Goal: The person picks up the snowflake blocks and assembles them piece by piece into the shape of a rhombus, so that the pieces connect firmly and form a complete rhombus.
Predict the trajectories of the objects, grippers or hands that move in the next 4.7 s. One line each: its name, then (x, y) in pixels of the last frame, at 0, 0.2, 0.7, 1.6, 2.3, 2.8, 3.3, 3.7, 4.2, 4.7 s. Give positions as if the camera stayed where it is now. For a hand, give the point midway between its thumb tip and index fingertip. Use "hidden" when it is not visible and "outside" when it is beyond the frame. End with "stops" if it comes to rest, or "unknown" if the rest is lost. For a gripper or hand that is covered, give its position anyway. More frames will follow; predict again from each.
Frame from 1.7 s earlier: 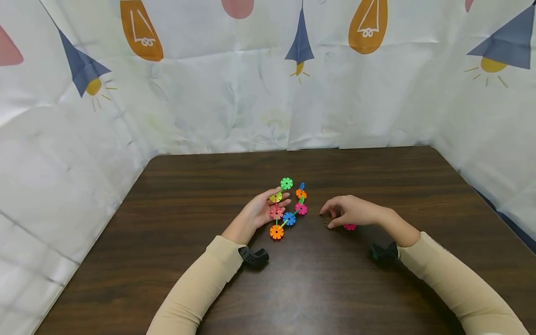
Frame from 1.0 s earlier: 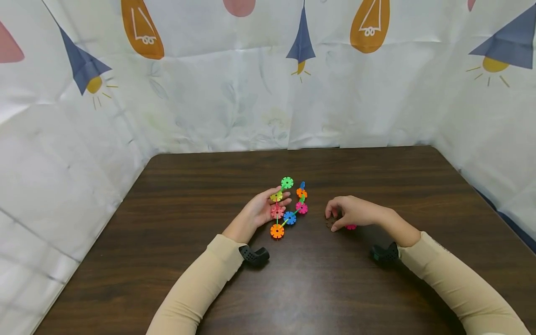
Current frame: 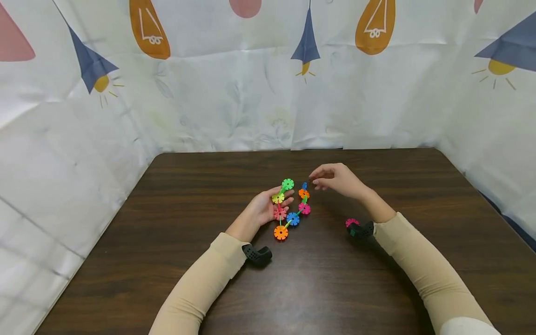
dark brown snowflake block: (311, 180) (303, 176) (297, 179) (293, 181) (294, 182) (291, 180) stops
right hand: (305, 181) (298, 174) (289, 175) (288, 178) (288, 182) (303, 181) (326, 203) (342, 226) (346, 226) (344, 220)

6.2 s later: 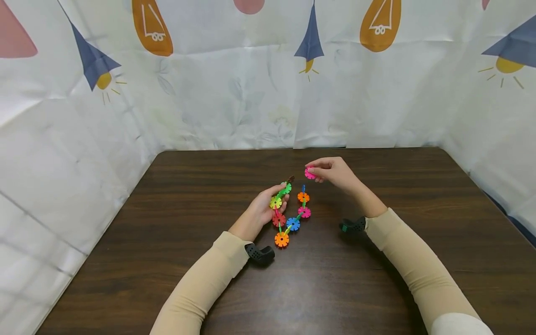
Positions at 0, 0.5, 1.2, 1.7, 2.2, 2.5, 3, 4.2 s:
bright pink snowflake block: (311, 173) (299, 172) (295, 175) (295, 176) (295, 178) (294, 177) (294, 177) (290, 180)
right hand: (302, 169) (289, 168) (286, 170) (285, 172) (285, 173) (294, 176) (293, 193) (287, 190)

